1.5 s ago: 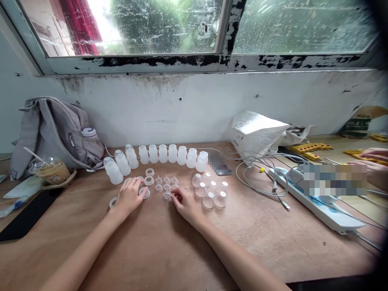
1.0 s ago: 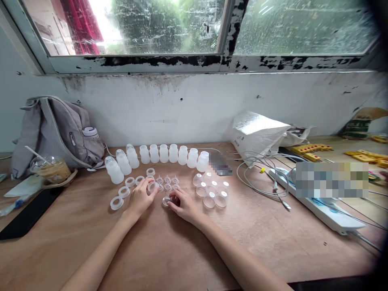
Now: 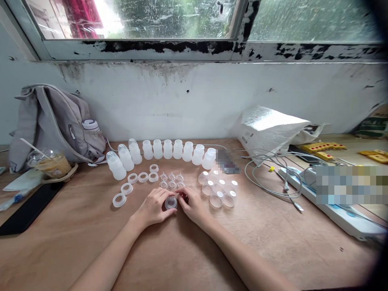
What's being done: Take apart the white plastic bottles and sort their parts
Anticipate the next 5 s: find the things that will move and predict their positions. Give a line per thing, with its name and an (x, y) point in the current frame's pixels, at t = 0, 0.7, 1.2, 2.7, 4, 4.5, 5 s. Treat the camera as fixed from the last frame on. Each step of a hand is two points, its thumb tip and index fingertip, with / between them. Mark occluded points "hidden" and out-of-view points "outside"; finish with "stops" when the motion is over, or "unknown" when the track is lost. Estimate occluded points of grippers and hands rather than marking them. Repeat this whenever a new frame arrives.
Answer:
white screw ring: (171, 203) (171, 202) (173, 197) (180, 199) (172, 197) (167, 199) (169, 199)
clear silicone nipple: (171, 201) (171, 199) (173, 197) (180, 199) (176, 197) (170, 199) (172, 199)
left hand: (175, 210)/(176, 197) (169, 196)/(170, 199) (167, 186)/(170, 189) (175, 206)/(180, 196) (172, 193)/(174, 194) (167, 188)/(170, 198) (172, 192)/(172, 196)
right hand: (180, 197)/(175, 195) (182, 197)/(175, 195) (177, 194)/(175, 194) (181, 197)/(183, 196) (178, 195)/(178, 203) (172, 198)/(176, 207) (175, 196)/(178, 206)

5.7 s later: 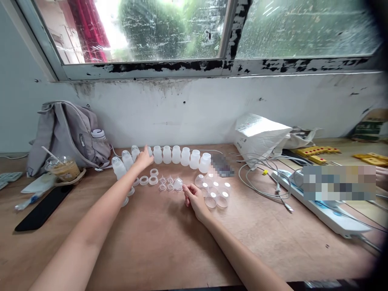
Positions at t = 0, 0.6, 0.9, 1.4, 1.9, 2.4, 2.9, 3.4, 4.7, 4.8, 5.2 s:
white screw ring: (178, 185) (178, 185) (177, 186) (176, 186) (176, 188) (177, 192) (177, 194) (175, 198) (174, 194) (175, 195) (178, 196)
clear silicone nipple: (178, 181) (178, 181) (178, 182) (178, 182) (176, 183) (179, 191) (179, 193) (178, 197) (178, 191) (179, 192) (181, 192)
white plastic bottle: (149, 154) (151, 158) (153, 173) (161, 192) (163, 194) (167, 196) (167, 197) (167, 199) (166, 198) (167, 201) (171, 212)
left hand: (153, 156)/(147, 148) (152, 156)/(151, 156) (156, 170)/(155, 167) (165, 192)/(159, 179) (167, 197)/(168, 186) (174, 202)/(171, 188) (175, 203)/(171, 188) (177, 207)/(173, 191) (174, 206)/(170, 191) (176, 210)/(174, 196) (185, 212)/(184, 206)
right hand: (184, 185)/(185, 192) (183, 186)/(185, 193) (183, 186)/(185, 193) (183, 188)/(184, 193) (183, 189)/(183, 191) (182, 190)/(182, 191) (182, 191)/(181, 191) (180, 190)/(190, 202) (179, 193)/(181, 190) (175, 199)/(174, 186) (179, 196)/(174, 190)

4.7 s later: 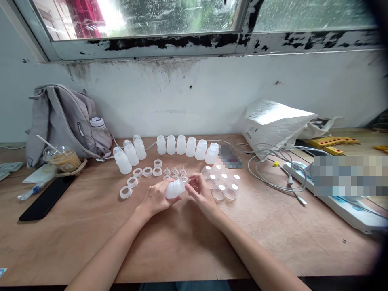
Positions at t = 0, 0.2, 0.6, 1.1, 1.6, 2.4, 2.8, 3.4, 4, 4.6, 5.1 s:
white screw ring: (181, 186) (182, 187) (185, 188) (184, 187) (186, 188) (174, 178) (181, 182) (183, 187) (187, 190) (186, 186) (173, 172)
clear silicone nipple: (184, 184) (186, 185) (188, 184) (187, 180) (188, 183) (175, 170) (184, 177) (187, 183) (191, 187) (190, 184) (175, 166)
white plastic bottle: (173, 191) (174, 193) (179, 206) (177, 206) (182, 206) (173, 192) (174, 190) (175, 192) (177, 196) (178, 192) (169, 184)
clear plastic cap: (210, 182) (210, 182) (210, 182) (210, 182) (210, 182) (207, 182) (196, 172) (192, 181) (190, 188) (190, 185) (174, 167)
left hand: (180, 199)/(176, 183) (183, 203)/(180, 188) (194, 205)/(191, 199) (184, 193)/(192, 198) (196, 204)/(193, 196) (184, 189)/(176, 187) (185, 196)/(176, 180) (182, 196)/(178, 182) (185, 201)/(181, 186) (189, 197)/(181, 184) (173, 181)/(171, 175)
right hand: (186, 185)/(188, 182) (182, 192)/(180, 178) (187, 189)/(181, 182) (188, 186)/(181, 179) (187, 190)/(182, 182) (203, 178)/(204, 178) (202, 174)/(203, 167) (198, 177)/(196, 173) (194, 184)/(190, 184) (194, 181)/(190, 171) (193, 174)/(182, 181)

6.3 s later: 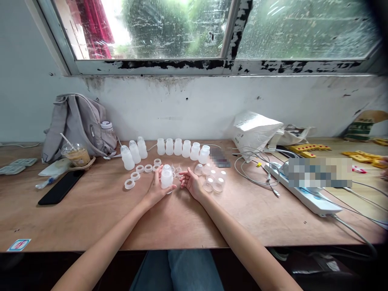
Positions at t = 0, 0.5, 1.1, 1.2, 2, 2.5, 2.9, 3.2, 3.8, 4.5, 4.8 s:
white screw ring: (167, 171) (166, 163) (150, 139) stops
clear silicone nipple: (167, 167) hidden hidden hidden hidden (150, 136) stops
white plastic bottle: (167, 180) (167, 176) (151, 146) stops
clear plastic cap: (167, 169) (166, 159) (150, 134) stops
white screw ring: (156, 168) (156, 168) (156, 168) (156, 168) (156, 168) (156, 168) (156, 168) (156, 171) (170, 183) stops
clear silicone nipple: hidden hidden hidden hidden hidden (179, 174) (179, 176) (179, 174) (175, 182) (173, 184) (172, 181)
left hand: (174, 186)/(163, 167) (172, 162)/(170, 158) (155, 135)/(151, 132) (154, 136)/(151, 132) (154, 138)/(152, 133) (159, 171)/(159, 166) (158, 174)/(159, 168) (158, 172)/(158, 172) (175, 187)/(173, 180) (177, 191)/(176, 179) (171, 176)/(171, 179)
right hand: (189, 168)/(181, 174) (188, 168)/(181, 174) (187, 167)/(179, 173) (186, 167)/(178, 174) (185, 167)/(178, 174) (182, 172)/(181, 175) (179, 175)/(181, 172) (179, 174)/(180, 174) (177, 185)/(172, 180) (180, 181)/(174, 178) (181, 185)/(172, 179)

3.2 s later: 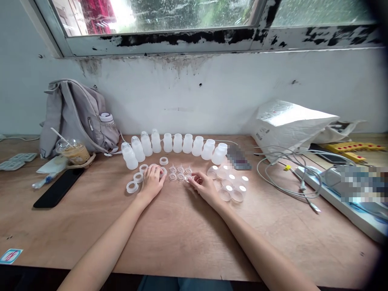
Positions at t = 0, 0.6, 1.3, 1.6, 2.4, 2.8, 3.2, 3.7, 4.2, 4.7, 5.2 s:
white screw ring: (162, 172) (180, 190) (181, 191) (181, 191) (187, 186) (188, 188) (187, 190) (189, 185) (193, 186) (193, 187) (188, 188)
clear silicone nipple: (189, 178) (185, 188) (182, 190) (181, 187) (187, 185) (188, 187) (187, 190) (189, 185) (193, 185) (193, 186) (188, 187)
left hand: (165, 174)/(164, 173) (186, 196)/(183, 185) (188, 200)/(186, 185) (181, 182)/(180, 185) (188, 182)/(187, 184) (188, 183)/(187, 187) (188, 185)/(185, 188) (188, 186)/(190, 183) (190, 191)/(192, 184) (190, 191)/(191, 184) (185, 188)/(188, 183)
right hand: (190, 179)/(190, 177) (187, 191)/(181, 185) (191, 186)/(184, 182) (192, 193)/(181, 185) (188, 182)/(188, 182) (188, 182)/(189, 186) (187, 185)/(189, 187) (189, 185)/(191, 183) (193, 185)/(195, 184) (192, 186)/(195, 185) (190, 185)/(191, 188)

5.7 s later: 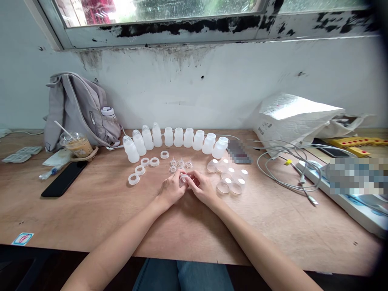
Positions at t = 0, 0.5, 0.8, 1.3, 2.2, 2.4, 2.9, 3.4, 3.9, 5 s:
clear silicone nipple: (184, 179) (184, 178) (184, 179) (188, 179) (183, 180) (183, 181) (182, 174) (183, 172) (184, 171) (190, 172)
white plastic bottle: (169, 137) (169, 137) (169, 137) (169, 137) (169, 137) (169, 137) (169, 137) (169, 136) (170, 161) (177, 176)
left hand: (187, 181)/(186, 174) (185, 179)/(186, 174) (185, 179)/(185, 175) (183, 173)/(185, 174) (181, 169)/(184, 179) (181, 169)/(184, 178) (176, 158)/(177, 161) (172, 136)/(170, 130) (169, 154)/(169, 151) (181, 182)/(179, 167)
right hand: (187, 178)/(185, 178) (187, 177)/(183, 178) (186, 178)/(184, 179) (189, 175)/(189, 178) (184, 178)/(188, 188) (183, 178)/(189, 189) (184, 177)/(189, 187) (186, 176)/(188, 184) (187, 176)/(186, 182) (194, 172)/(191, 171)

